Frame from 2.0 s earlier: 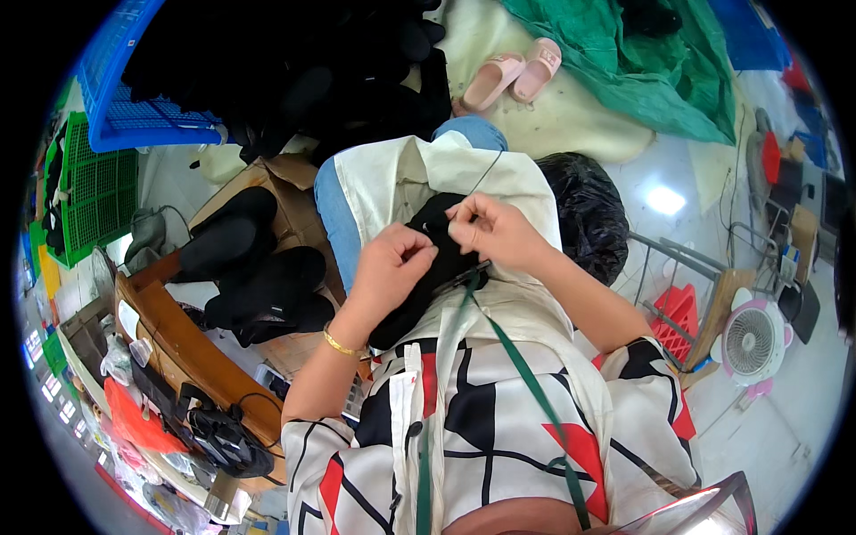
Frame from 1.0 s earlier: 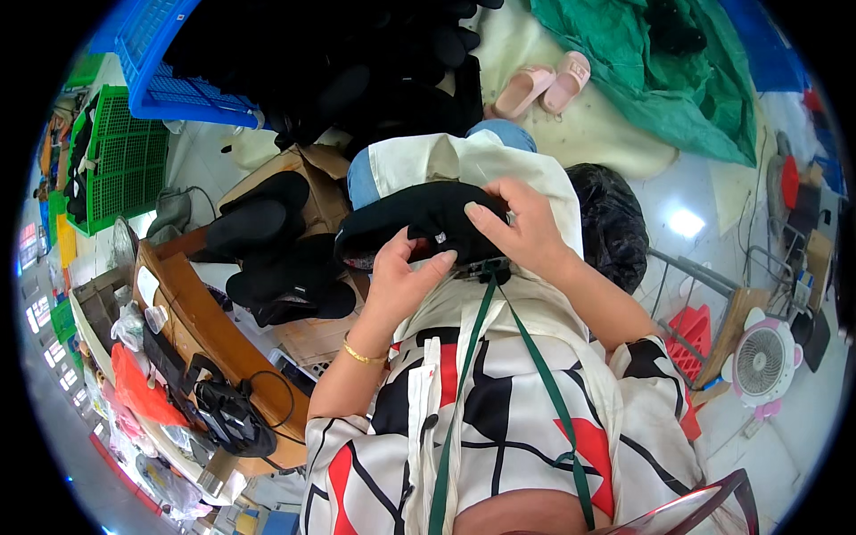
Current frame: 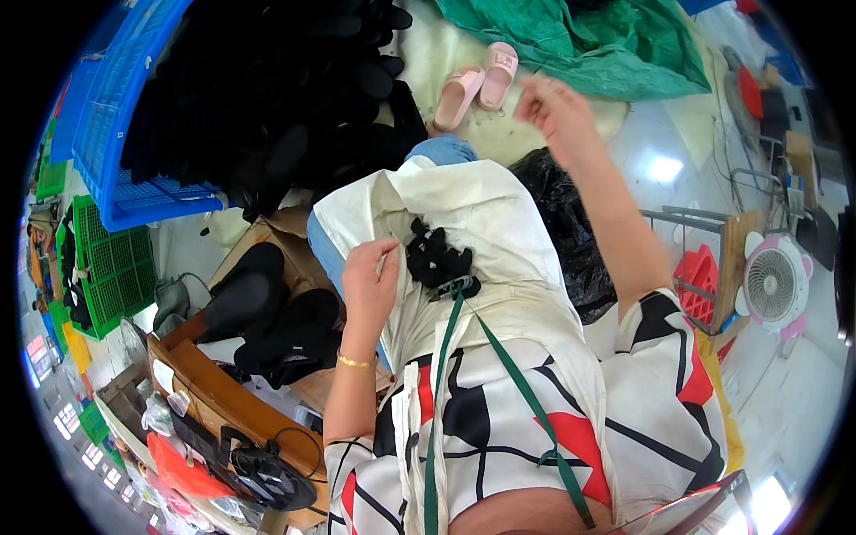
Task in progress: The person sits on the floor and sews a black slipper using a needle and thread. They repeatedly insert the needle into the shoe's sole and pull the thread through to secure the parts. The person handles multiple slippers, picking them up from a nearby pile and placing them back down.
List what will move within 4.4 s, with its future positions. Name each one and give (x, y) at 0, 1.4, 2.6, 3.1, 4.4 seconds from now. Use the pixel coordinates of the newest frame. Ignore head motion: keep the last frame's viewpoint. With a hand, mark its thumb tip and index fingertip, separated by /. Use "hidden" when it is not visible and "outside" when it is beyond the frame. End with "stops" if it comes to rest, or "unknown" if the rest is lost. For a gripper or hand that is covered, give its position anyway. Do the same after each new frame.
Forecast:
small black bow with silver center: hidden (429, 236) (407, 259) (411, 270) (398, 255)
sewing needle with black thread: (380, 265) (441, 257) (395, 283) (409, 271) hidden
left hand: (393, 253)/(394, 244) (416, 258)/(432, 244) (404, 269)/(402, 258) (412, 276)/(417, 269) (388, 263)/(384, 240)
right hand: (541, 81)/(519, 87) (456, 281)/(466, 289) (417, 255)/(426, 255) (412, 265)/(415, 260) (416, 264)/(417, 253)

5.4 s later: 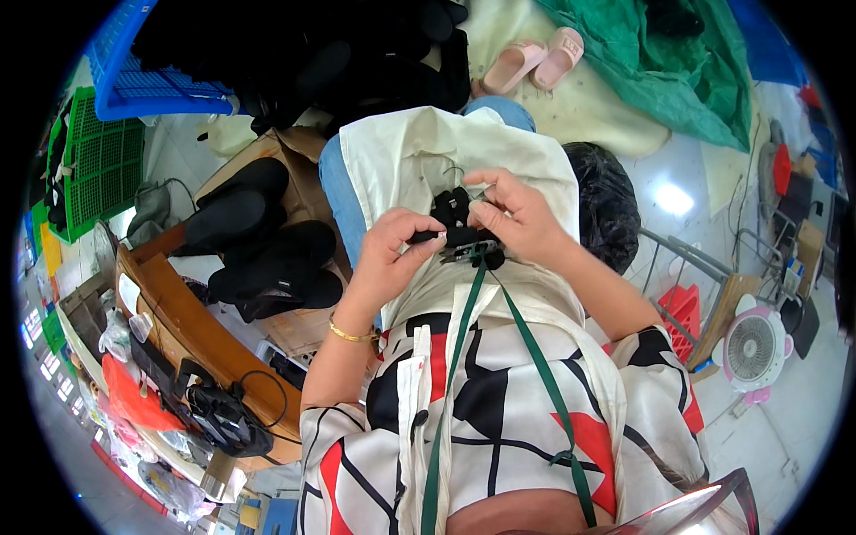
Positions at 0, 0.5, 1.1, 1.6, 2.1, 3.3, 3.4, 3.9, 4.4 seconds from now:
small black bow with silver center: (443, 237) (450, 268) (448, 275) (448, 282) (453, 284) (450, 263) (435, 258) (407, 242) hidden
sewing needle with black thread: (475, 201) (455, 259) (451, 267) (452, 272) (455, 272) (450, 268) (454, 251) (473, 170) hidden
left hand: (438, 246)/(440, 233) (444, 274)/(447, 258) (444, 281)/(447, 266) (451, 286)/(451, 271) (451, 287)/(452, 273) (443, 270)/(446, 252) (438, 263)/(438, 250) (422, 246)/(418, 238) (252, 264)/(248, 263)
right hand: (474, 212)/(468, 208) (482, 261)/(466, 259) (475, 267)/(460, 268) (468, 275)/(461, 278) (472, 276)/(461, 279) (457, 297)/(449, 288) (454, 256)/(453, 260) (488, 187)/(484, 170) (451, 215)/(452, 215)

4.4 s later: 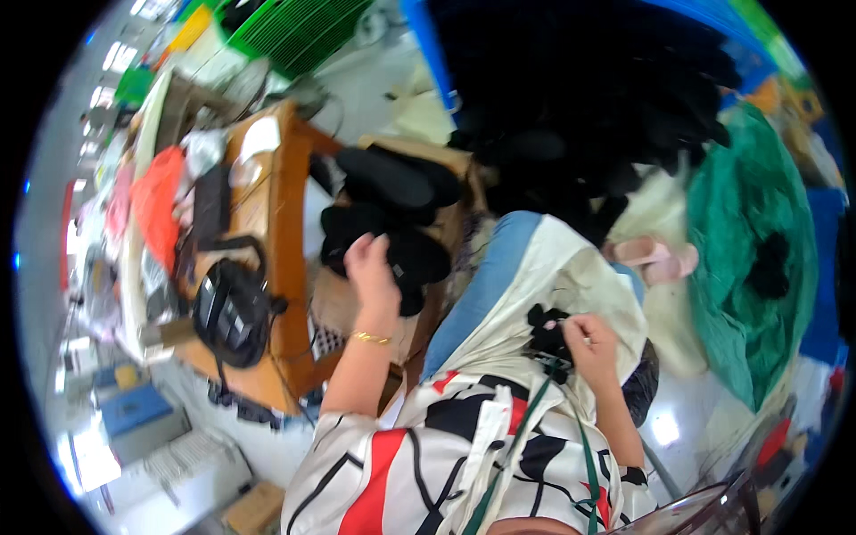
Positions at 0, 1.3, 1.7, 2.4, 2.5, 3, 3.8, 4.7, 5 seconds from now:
black slipper: (388, 246) (501, 306) (498, 307) stops
left hand: (386, 239)/(379, 234) (513, 324)/(515, 306) (512, 303)/(514, 308) (513, 304)/(511, 304) (514, 307)/(512, 302) (508, 311)/(505, 296) (509, 311)/(508, 297) (515, 309)/(515, 304) (511, 309)/(512, 311)
right hand: (566, 327)/(565, 327) (526, 330)/(526, 324) (539, 320)/(534, 318) (537, 323)/(532, 315) (537, 323)/(532, 315) (532, 328)/(530, 321) (534, 330)/(529, 317) (532, 329)/(531, 321) (527, 327)/(529, 319)

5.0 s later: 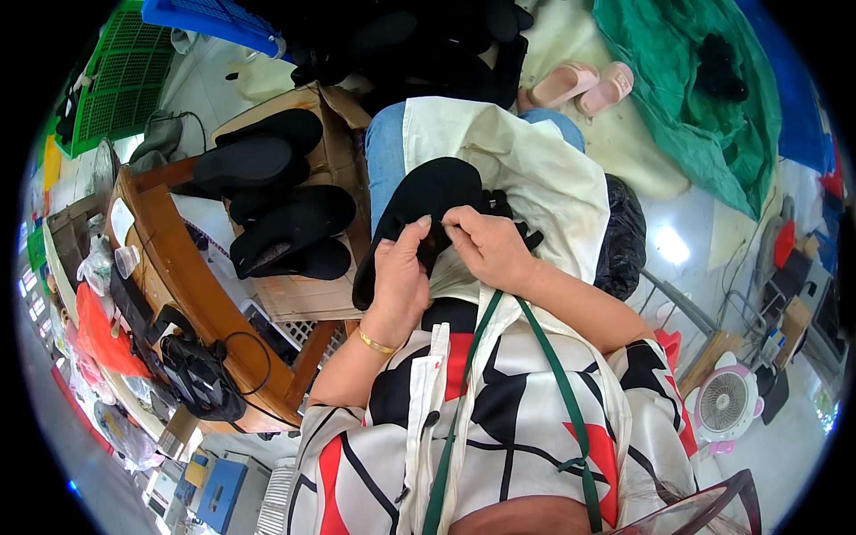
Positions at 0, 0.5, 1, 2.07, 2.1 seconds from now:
black slipper: (412, 223) (414, 224) (421, 216) (497, 196) (498, 197)
small black bow with silver center: (419, 230) (421, 229) (448, 231) (481, 224) (482, 225)
sewing needle with black thread: (441, 223) (444, 221) (470, 223) (602, 204) (602, 202)
left hand: (422, 222)/(424, 223) (432, 219)/(433, 213) (467, 240)/(456, 238) (496, 233)/(476, 223) (496, 235)/(476, 224)
right hand: (452, 233)/(449, 223) (456, 226)/(452, 213) (476, 226)/(477, 217) (628, 198)/(622, 198) (620, 199)/(613, 197)

